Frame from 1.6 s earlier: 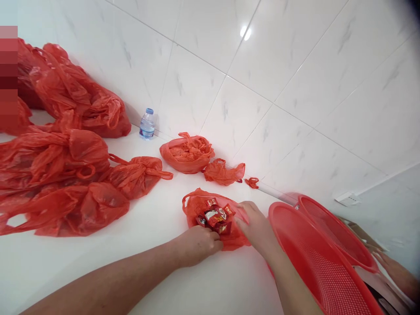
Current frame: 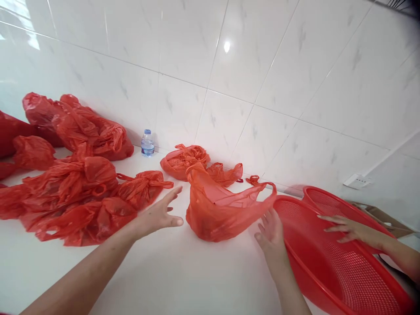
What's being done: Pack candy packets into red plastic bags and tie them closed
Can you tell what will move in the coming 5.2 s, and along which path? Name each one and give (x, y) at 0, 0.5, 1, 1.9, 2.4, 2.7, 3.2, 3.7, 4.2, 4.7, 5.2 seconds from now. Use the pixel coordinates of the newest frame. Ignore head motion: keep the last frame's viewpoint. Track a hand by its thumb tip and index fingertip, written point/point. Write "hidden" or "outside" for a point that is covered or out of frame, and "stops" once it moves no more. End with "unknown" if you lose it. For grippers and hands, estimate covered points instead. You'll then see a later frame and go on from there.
red plastic bag: (218, 213) (216, 209) (210, 209) (209, 223) (208, 224) (208, 227) (212, 229) (206, 228) (211, 229) (228, 219) (216, 240)
left hand: (184, 218)/(182, 186) (205, 190)/(209, 185) unknown
right hand: (257, 227)/(271, 208) (244, 193)/(240, 191) (232, 185)/(228, 186) (211, 197)/(211, 207) (217, 200)/(211, 204) (211, 207)/(211, 200) (215, 203)/(215, 206) (207, 210)/(210, 205) (220, 204)/(217, 196) (247, 200)/(247, 197) (212, 213)/(211, 212)

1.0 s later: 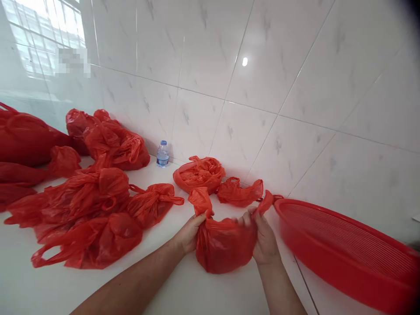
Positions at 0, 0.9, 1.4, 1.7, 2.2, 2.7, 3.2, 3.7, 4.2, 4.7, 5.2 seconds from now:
red plastic bag: (224, 241) (223, 257) (222, 258) (221, 261) (227, 264) (219, 262) (225, 263) (246, 252) (231, 278) (124, 201) (115, 203)
right hand: (254, 211)/(248, 211) (226, 222)/(226, 235) (234, 228)/(226, 232) (226, 235)/(226, 224) (231, 230)/(231, 234) (221, 239)/(225, 233) (237, 232)/(233, 221) (271, 228)/(271, 223) (227, 241)/(225, 238) (229, 235)/(225, 236) (237, 220)/(241, 208)

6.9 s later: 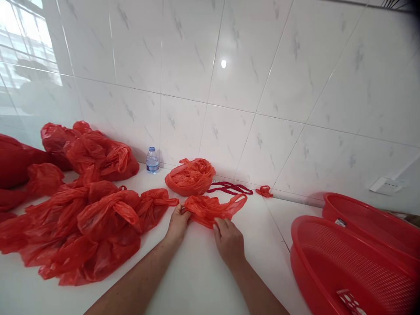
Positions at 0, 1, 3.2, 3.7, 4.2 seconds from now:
red plastic bag: (211, 210) (222, 220) (220, 258) (226, 275) (225, 259)
left hand: (195, 208)/(192, 203) (201, 210)/(206, 210) (233, 291)/(228, 296) (229, 269)/(234, 257) (213, 258)/(213, 228)
right hand: (219, 225)/(215, 220) (227, 217)/(224, 221) (234, 254)/(230, 236) (236, 250)/(231, 243) (241, 241)/(240, 234)

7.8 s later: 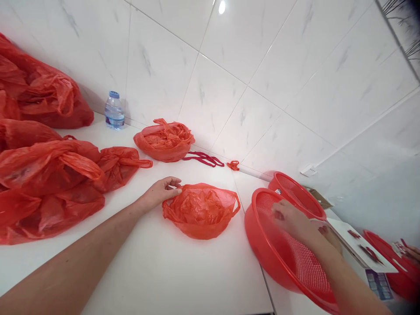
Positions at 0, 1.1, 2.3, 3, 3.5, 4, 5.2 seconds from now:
red plastic bag: (201, 210) (202, 212) (204, 213) (205, 213) (205, 213) (202, 214) (213, 181)
red and white candy packet: (278, 214) (198, 205) (198, 205) (198, 205) (198, 205) (198, 205) hidden
small wrapped candy: hidden hidden hidden hidden (247, 216) (203, 221) hidden
left hand: (183, 190)/(182, 183) (184, 190)/(182, 184) (184, 191)/(182, 185) (182, 192)/(182, 186) (183, 192)/(182, 186) (183, 192)/(182, 185) (198, 118)/(198, 101)
right hand: (277, 217)/(280, 220) (268, 256)/(271, 236) (284, 249)/(276, 249) unknown

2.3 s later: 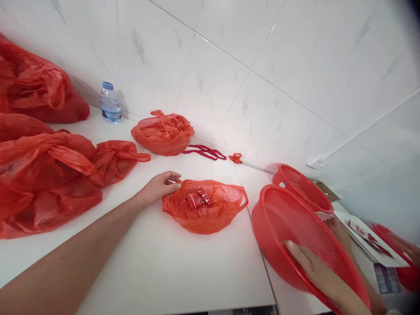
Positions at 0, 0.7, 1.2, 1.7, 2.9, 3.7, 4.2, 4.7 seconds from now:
red plastic bag: (203, 207) (204, 207) (204, 207) (202, 208) (210, 174) (200, 182) (200, 179) (195, 185)
small wrapped candy: hidden hidden (248, 210) (203, 215) hidden hidden hidden hidden
left hand: (182, 185)/(181, 178) (180, 186)/(180, 179) (181, 186)/(180, 180) (181, 185)/(181, 179) (190, 103)/(190, 83) (161, 172)/(154, 147) (184, 166)/(184, 163) (179, 172)/(182, 170)

